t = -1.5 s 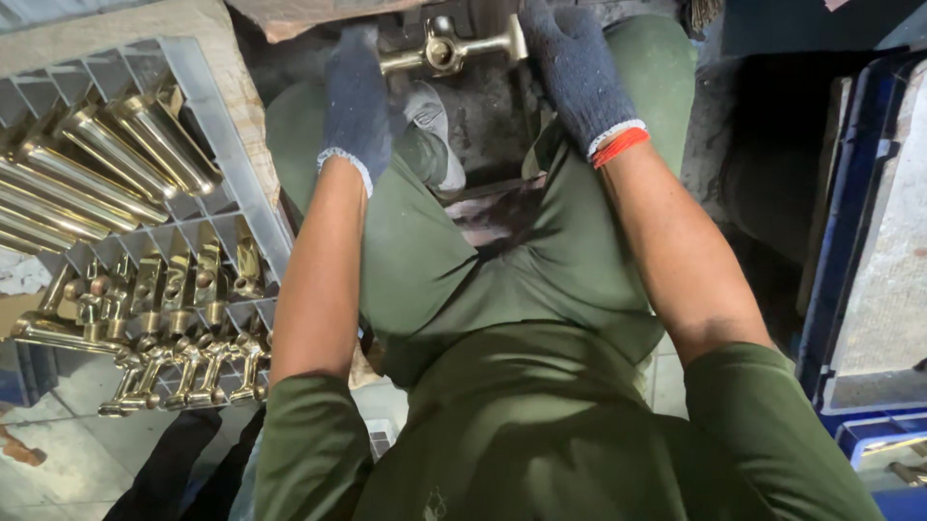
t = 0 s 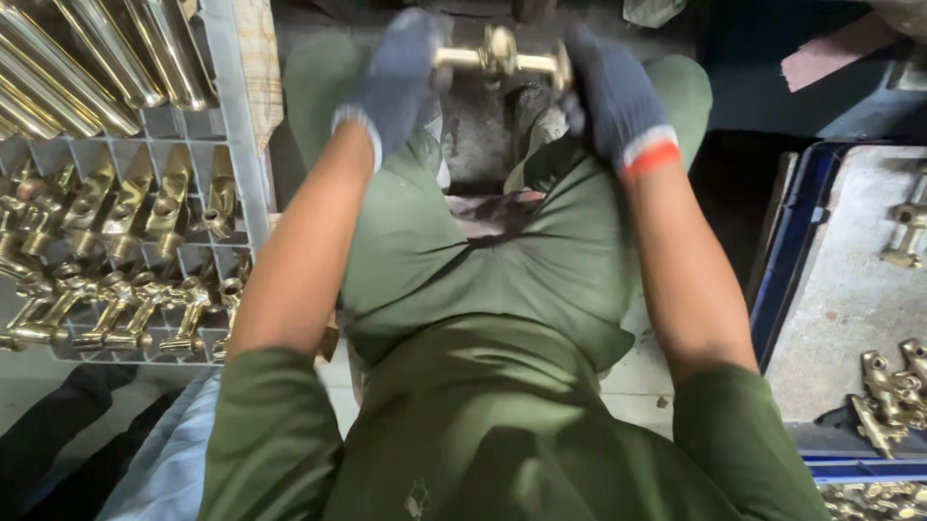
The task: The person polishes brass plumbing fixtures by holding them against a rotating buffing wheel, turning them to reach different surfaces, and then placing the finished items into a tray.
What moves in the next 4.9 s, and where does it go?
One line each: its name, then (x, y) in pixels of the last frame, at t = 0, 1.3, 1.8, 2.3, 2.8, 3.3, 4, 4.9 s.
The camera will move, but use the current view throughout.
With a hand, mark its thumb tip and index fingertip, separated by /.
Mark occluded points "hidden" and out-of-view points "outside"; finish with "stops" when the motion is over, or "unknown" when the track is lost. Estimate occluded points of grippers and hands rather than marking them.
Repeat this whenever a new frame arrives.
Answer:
cross-shaped brass faucet body: (498, 56) (553, 53) (557, 33) (549, 28) (564, 20) (555, 36) (552, 35) (527, 93)
left hand: (449, 49)/(452, 12) (472, 12)/(483, 43) (485, 43)/(475, 56) (483, 17)/(487, 32) (503, 31)/(498, 27) (497, 40)/(493, 42) (491, 39)/(488, 43) (454, 61)/(463, 52)
right hand: (581, 25)/(564, 58) (634, 55)/(612, 46) (637, 22)/(616, 29) outside/(600, 32) (632, 11)/(613, 9) outside/(606, 40) (618, 25)/(601, 30) (609, 103)/(584, 122)

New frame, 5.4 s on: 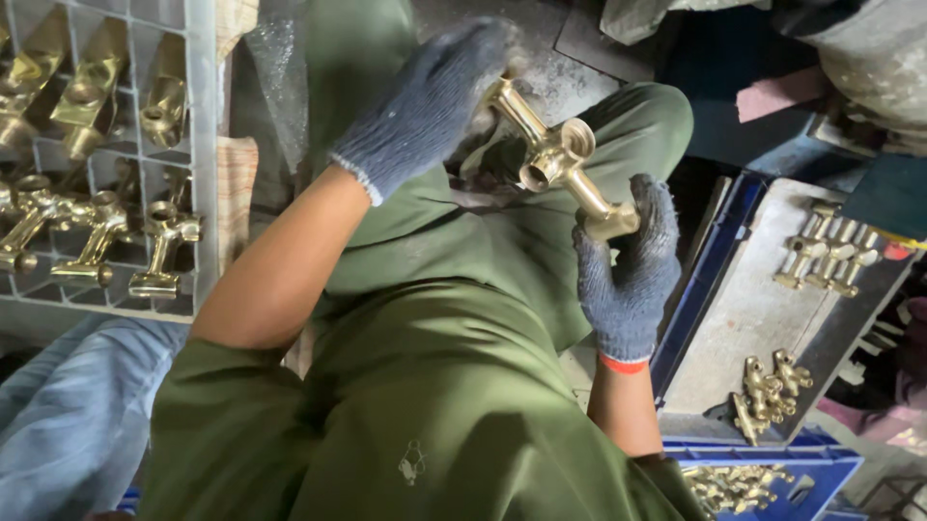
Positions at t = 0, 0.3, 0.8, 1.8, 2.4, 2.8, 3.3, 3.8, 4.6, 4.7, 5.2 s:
cross-shaped brass faucet body: (556, 155) (561, 163) hidden (615, 24) (599, 158) (557, 44) (525, 9) (621, 29) (598, 125) (612, 148) (616, 195)
left hand: (486, 94)/(512, 44) (478, 174)/(482, 74) (425, 15)/(425, 11) (552, 19)/(534, 2) (514, 166)/(515, 71) (474, 64)/(471, 3) (440, 12)/(447, 8) unknown
right hand: (586, 226)/(652, 180) (602, 208)/(649, 159) (602, 41)/(613, 38) (657, 67)/(655, 40) (653, 187)/(710, 136) (619, 85)/(650, 45) (592, 29)/(586, 40) (664, 74)/(692, 15) (557, 138)/(628, 85) (567, 138)/(633, 87) (610, 205)/(654, 143)

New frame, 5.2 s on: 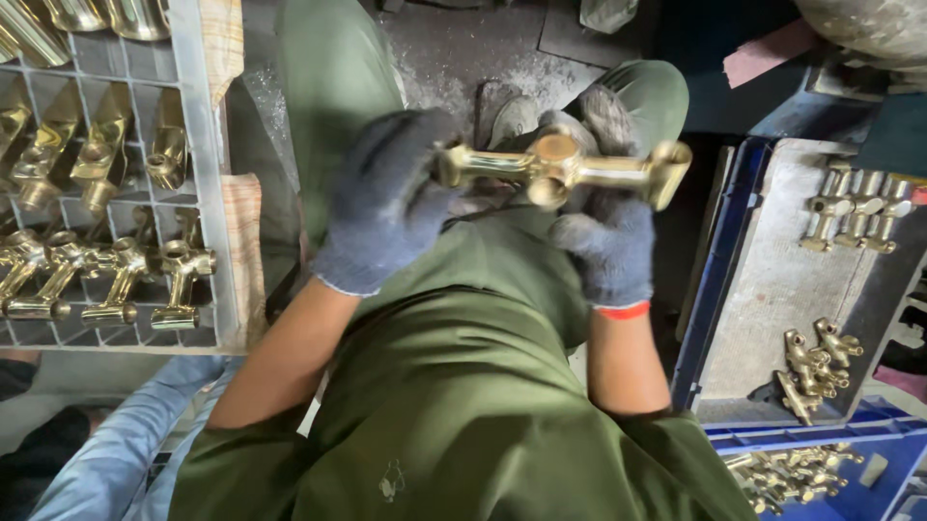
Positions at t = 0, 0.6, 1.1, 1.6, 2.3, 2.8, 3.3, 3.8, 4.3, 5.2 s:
cross-shaped brass faucet body: (553, 168) (474, 2) (476, 41) (551, 20) (527, 160) (476, 12) (491, 54) (536, 20) (518, 85) (482, 55)
left hand: (450, 176)/(446, 124) (390, 16)/outside (395, 52)/(388, 23) (493, 18)/outside (434, 153)/(426, 84) (393, 29)/(387, 5) (417, 65)/(406, 8) (479, 21)/outside (499, 69)/(478, 61) outside/(474, 10)
right hand: (549, 179)/(586, 112) (542, 23)/outside (545, 61)/(545, 36) (599, 49)/(589, 34) (592, 201)/(638, 130) (534, 28)/(533, 28) (553, 84)/(558, 43) (588, 51)/(582, 40) (505, 113)/(568, 35) (491, 64)/(469, 44)

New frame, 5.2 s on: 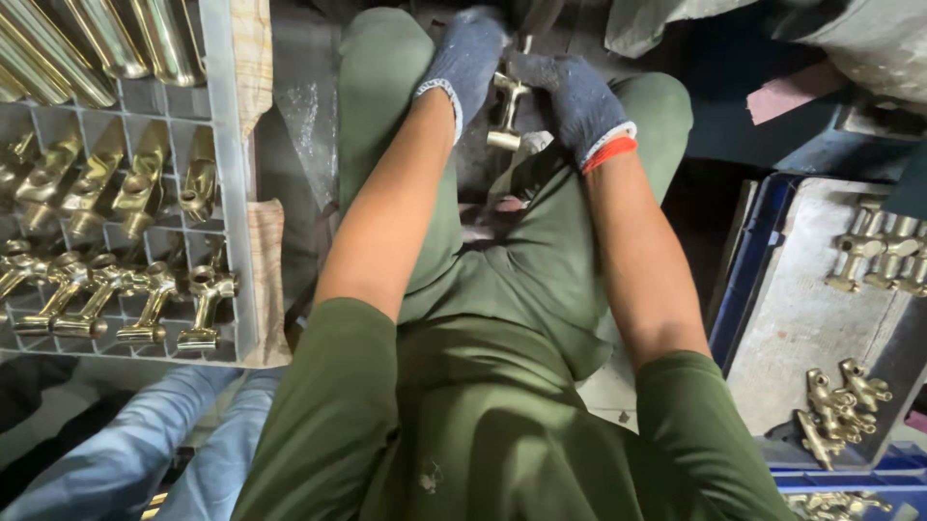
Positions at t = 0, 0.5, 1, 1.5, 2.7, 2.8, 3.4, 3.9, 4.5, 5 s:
cross-shaped brass faucet body: (513, 80) (549, 206) (549, 162) (546, 72) (561, 185) (565, 174) (548, 71) (529, 107) (547, 352) (554, 45)
left hand: (500, 26)/(507, 36) (572, 223)/(558, 178) (530, 183)/(540, 121) (520, 45)/(529, 36) (521, 285)/(515, 242) (500, 242)/(495, 195) (518, 54)/(530, 39) (514, 44)/(519, 47) (547, 418)/(606, 348) (521, 39)/(531, 21)
right hand: (522, 90)/(501, 70) (522, 219)/(568, 145) (529, 207)/(572, 127) (526, 99)/(548, 54) (579, 194)/(538, 174) (540, 198)/(544, 159) (528, 95)/(541, 63) (528, 124)/(519, 104) (556, 326)/(543, 243) (528, 67)/outside

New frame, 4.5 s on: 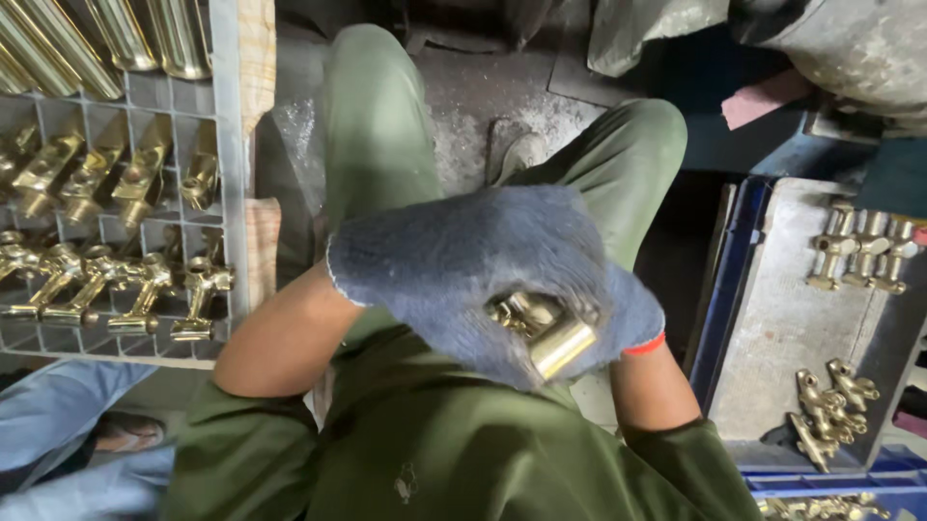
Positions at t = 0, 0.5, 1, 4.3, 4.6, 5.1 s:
cross-shaped brass faucet body: (533, 321) (531, 54) (513, 79) hidden hidden hidden
left hand: (533, 371)/(586, 296) (500, 47)/(510, 32) (495, 30)/(493, 35) unknown
right hand: (543, 307)/(527, 226) (509, 76)/(541, 11) (524, 87)/(505, 63) (439, 182)/(442, 179) (450, 170)/(454, 167) (307, 227)/(299, 183)

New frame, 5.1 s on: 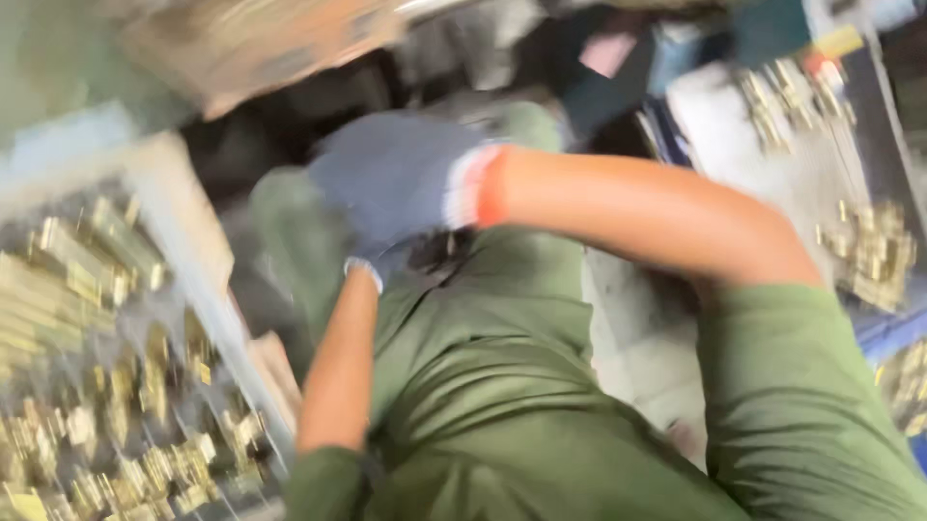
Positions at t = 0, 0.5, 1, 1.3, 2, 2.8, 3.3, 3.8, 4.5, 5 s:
left hand: (426, 209)/(424, 206) (515, 213)/(510, 210) (614, 263)/(606, 256) (532, 272)/(524, 269) (496, 295)/(486, 299) (561, 263)/(545, 263) (535, 251)/(531, 243) (545, 228)/(533, 228) (566, 215)/(575, 207) (557, 195)/(555, 195)
right hand: (368, 233)/(364, 199) (439, 261)/(446, 244) (534, 258)/(545, 255) (542, 256)/(551, 251) (567, 197)/(578, 192) (550, 274)/(529, 245) (590, 198)/(573, 197) (572, 202)/(559, 187) (592, 210)/(563, 229) outside

